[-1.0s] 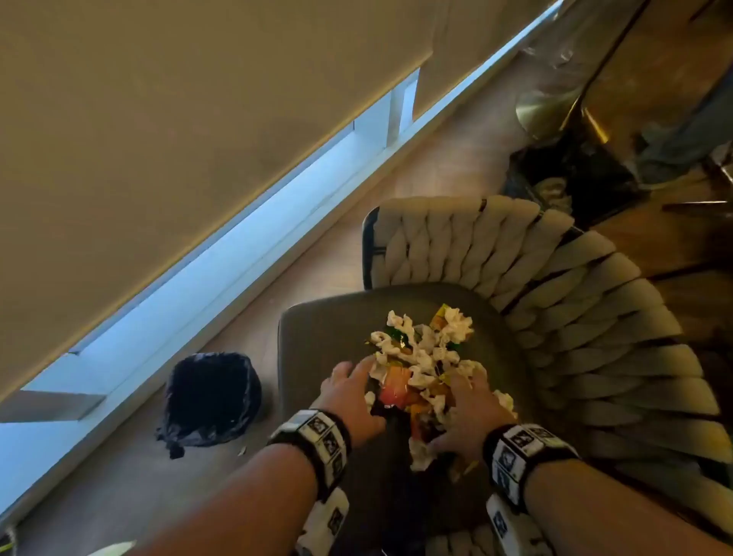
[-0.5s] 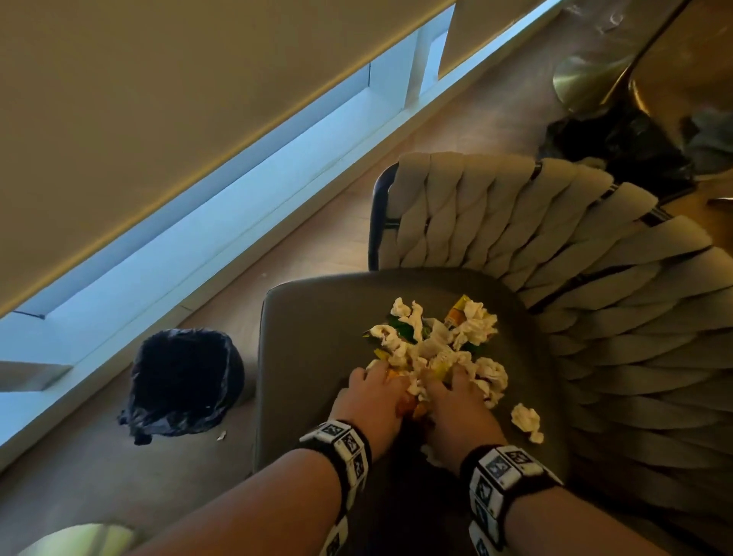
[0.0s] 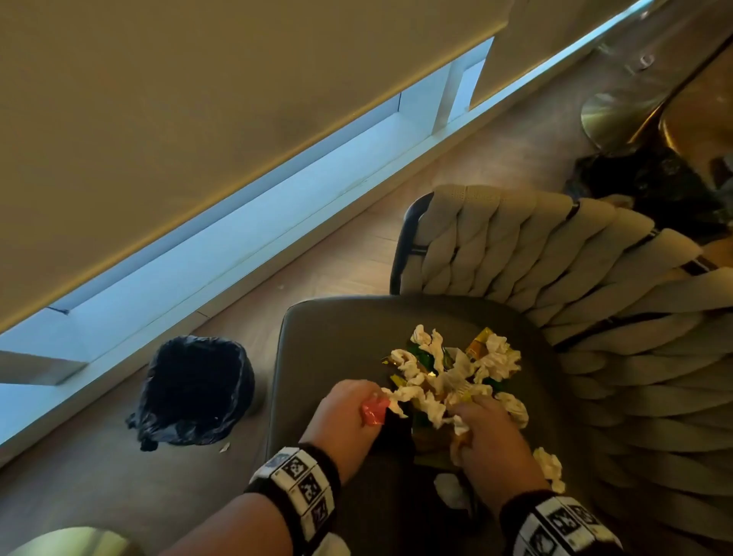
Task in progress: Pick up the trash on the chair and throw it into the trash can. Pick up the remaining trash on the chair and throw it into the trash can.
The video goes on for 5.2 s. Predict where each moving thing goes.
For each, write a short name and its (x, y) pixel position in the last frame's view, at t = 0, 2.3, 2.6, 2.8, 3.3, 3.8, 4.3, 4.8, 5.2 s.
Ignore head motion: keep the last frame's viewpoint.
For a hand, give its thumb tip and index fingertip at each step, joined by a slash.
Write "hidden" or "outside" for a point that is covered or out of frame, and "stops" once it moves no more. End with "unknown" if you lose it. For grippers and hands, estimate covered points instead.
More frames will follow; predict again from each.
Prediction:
bunch of tissues and orange-red wrappers: (458, 420) (194, 373) (192, 389) (225, 388) (225, 388) (225, 388) (225, 388) (225, 388) hidden
yellow-green tea wrappers with tissue: (408, 369) (408, 369) (408, 369) (408, 369) (408, 369) (431, 389) (431, 395) (396, 400) (303, 380)
tissues with green-tagged tea bag: (493, 358) (493, 358) (493, 358) (493, 358) (493, 358) (439, 370) (454, 372) (472, 366) (429, 353)
left hand: (385, 409)/(392, 395) (199, 489)/(171, 462) (197, 470)/(179, 468) (213, 445)/(197, 428) (404, 439)/(394, 368) (438, 420)/(439, 336) (430, 386)/(428, 361) (388, 372)/(396, 370) (276, 368)/(280, 354)
right hand: (462, 442)/(442, 407) (150, 385)/(182, 350) (167, 381)/(193, 353) (196, 382)/(206, 369) (491, 340)/(519, 325) (443, 387)/(445, 351) (467, 380)/(459, 370) (479, 366)/(473, 350) (425, 364)/(423, 342)

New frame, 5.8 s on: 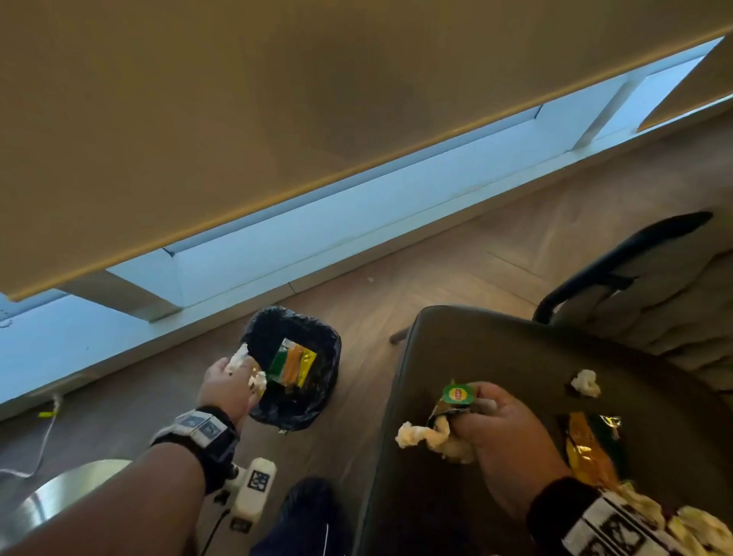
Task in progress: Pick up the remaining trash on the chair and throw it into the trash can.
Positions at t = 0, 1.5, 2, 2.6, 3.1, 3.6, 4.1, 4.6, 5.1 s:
green-orange wrapper with tissue wad: (593, 445) (593, 445) (593, 445) (599, 439) (600, 448) (586, 448) (584, 441) (316, 368) (279, 358)
crumpled tissues with dark green wrapper: (676, 525) (676, 525) (676, 525) (698, 507) (649, 452) (618, 426) (606, 438) (371, 367) (331, 369)
left hand: (251, 359)/(244, 362) (390, 379)/(383, 350) outside/(653, 447) (620, 486)/(634, 386) (619, 463)/(614, 439) (599, 477)/(611, 454) (584, 462)/(596, 445) (315, 362)/(311, 353) (263, 375)/(243, 373)
right hand: (449, 426)/(439, 410) (511, 341)/(500, 330) outside outside/(685, 461) (628, 476)/(645, 436) (622, 438)/(623, 424) (606, 437)/(617, 438) (356, 360)/(362, 353) (308, 345)/(310, 354)

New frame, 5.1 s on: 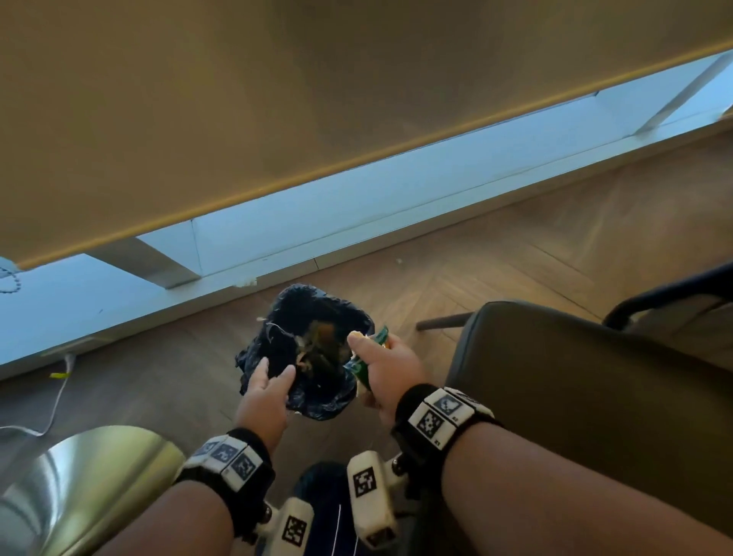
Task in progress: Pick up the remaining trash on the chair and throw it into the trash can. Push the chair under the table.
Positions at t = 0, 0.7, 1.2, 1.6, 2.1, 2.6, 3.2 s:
crumpled tissues with dark green wrapper: (365, 358) (325, 350) stops
chair with woven backrest: (607, 395) (607, 395) (607, 395) (607, 395) (622, 438) (580, 474) (518, 514)
left hand: (296, 361)/(271, 355) (309, 397)/(290, 377) (544, 444)/(561, 444) outside unknown
right hand: (352, 334)/(352, 343) (352, 359)/(358, 335) (622, 484)/(606, 460) outside unknown

